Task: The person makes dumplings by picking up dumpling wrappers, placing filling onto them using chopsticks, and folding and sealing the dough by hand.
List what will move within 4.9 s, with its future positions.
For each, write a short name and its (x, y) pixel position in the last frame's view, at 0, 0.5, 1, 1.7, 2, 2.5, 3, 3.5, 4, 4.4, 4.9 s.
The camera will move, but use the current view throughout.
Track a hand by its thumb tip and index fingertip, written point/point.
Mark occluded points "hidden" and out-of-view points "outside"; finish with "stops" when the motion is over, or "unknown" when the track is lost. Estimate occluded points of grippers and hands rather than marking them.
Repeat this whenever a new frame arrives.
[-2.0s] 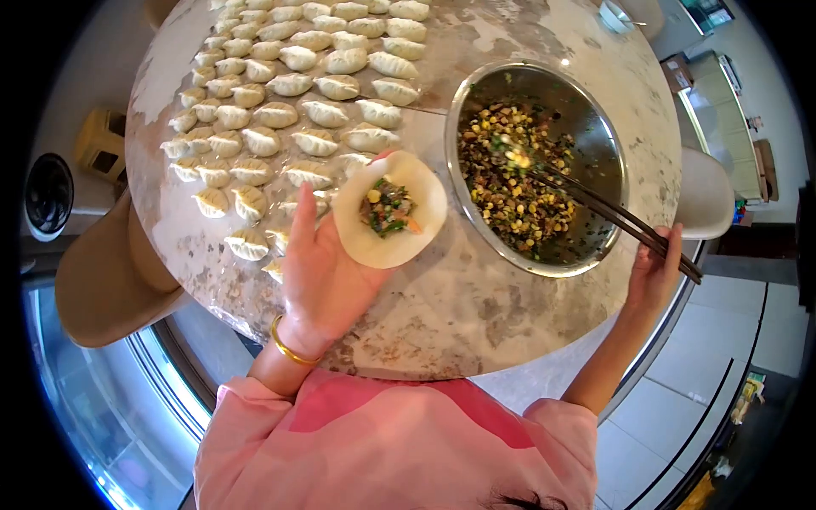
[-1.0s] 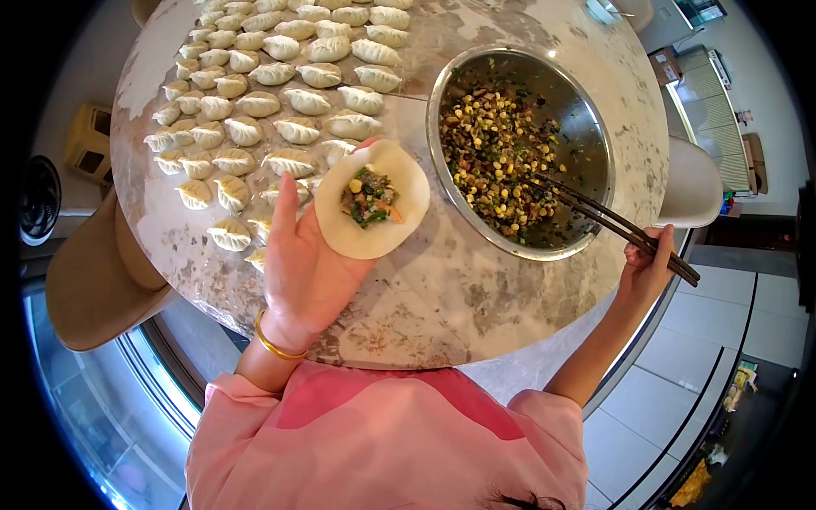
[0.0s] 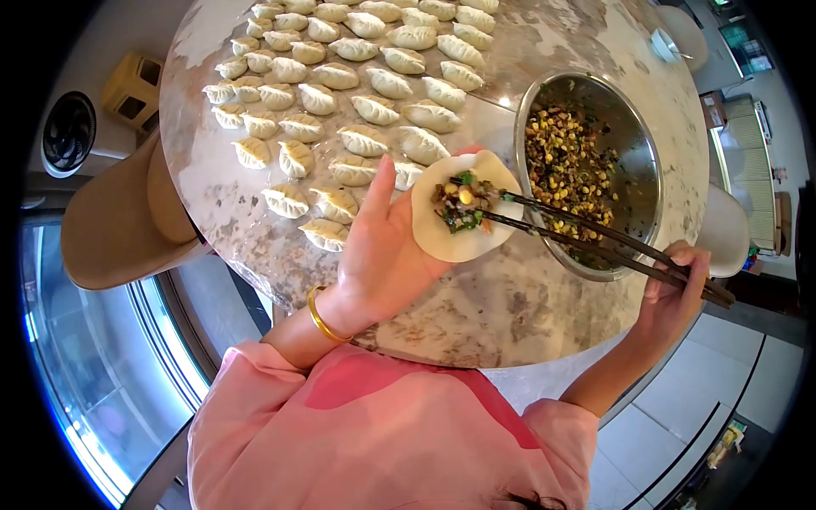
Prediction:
round dumpling wrapper with filling: (465, 205) (458, 203) (437, 193) (415, 193) (418, 195) (425, 204) (445, 215) (457, 220) (437, 218) (429, 206) (424, 201)
pair of dark chopsticks: (612, 246) (595, 248) (568, 248) (556, 257) (546, 277) (657, 285) (671, 259) (605, 265) (570, 248) (580, 270) (532, 286)
left hand: (385, 151)/(478, 153) (374, 153)/(471, 152) (382, 178)/(434, 155) (363, 176)/(413, 148) (369, 181)/(422, 154) (357, 168)/(436, 147) (374, 170)/(459, 161) (375, 176)/(467, 175) (356, 169)/(458, 165) (346, 166)/(448, 156) (323, 165)/(436, 149)
right hand: (706, 254)/(678, 257) (715, 270)/(680, 277) (710, 294)/(670, 291) (676, 329)/(642, 314) (672, 338)/(635, 326) (707, 341)/(686, 330) (702, 262)/(683, 255) (683, 334)/(663, 328) (659, 300)/(637, 302) (671, 329)/(646, 328) (634, 323)/(608, 326)

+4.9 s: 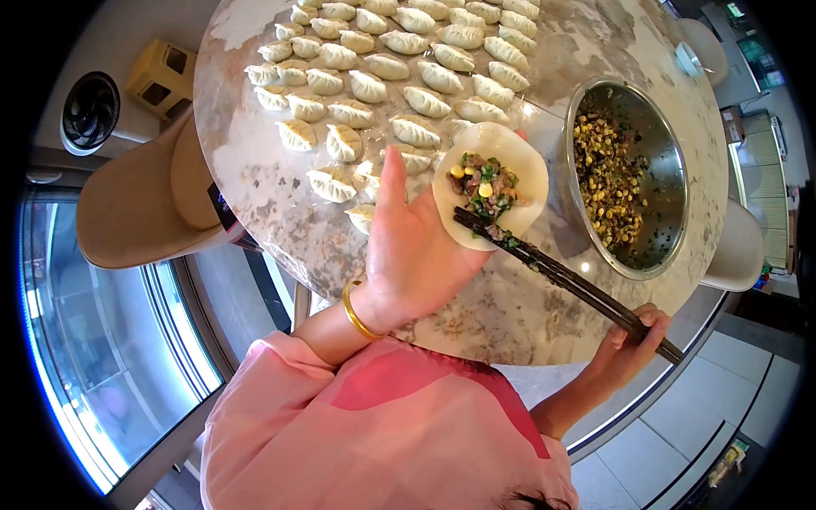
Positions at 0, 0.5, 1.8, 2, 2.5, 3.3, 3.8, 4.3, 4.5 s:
round dumpling wrapper with filling: (490, 186) (490, 197) (485, 195) (490, 197) (487, 197) (491, 210) (486, 206) stops
pair of dark chopsticks: (571, 282) (592, 276) (628, 285) (606, 298) (632, 299) (633, 270) (640, 297) (643, 291) (634, 282)
left hand: (391, 143)/(502, 138) (392, 150)/(503, 151) (393, 147)/(496, 143) (395, 148)/(497, 145) (396, 149)/(495, 146) (401, 156)/(506, 158) (395, 154)/(494, 153) unknown
right hand: (666, 319)/(641, 322) (690, 318)/(666, 319) (723, 351)/(697, 338) (716, 346)/(685, 337) (727, 349)/(703, 347) (731, 331)/(709, 325) (739, 360)/(715, 349) (746, 361)/(722, 344) (740, 345)/(711, 333)

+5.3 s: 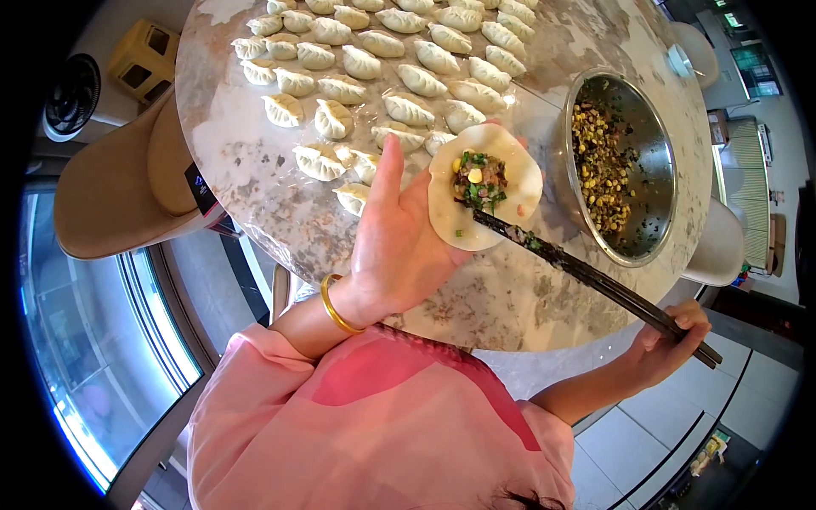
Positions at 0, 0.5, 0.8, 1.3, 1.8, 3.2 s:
pair of dark chopsticks: (599, 282) (587, 280) (570, 271) (589, 284) (575, 273) (606, 271)
right hand: (706, 329)/(676, 322) (698, 324)/(668, 321) (680, 307)/(652, 299) (693, 326)/(669, 319) (672, 308)/(658, 304) (707, 337)/(682, 328)

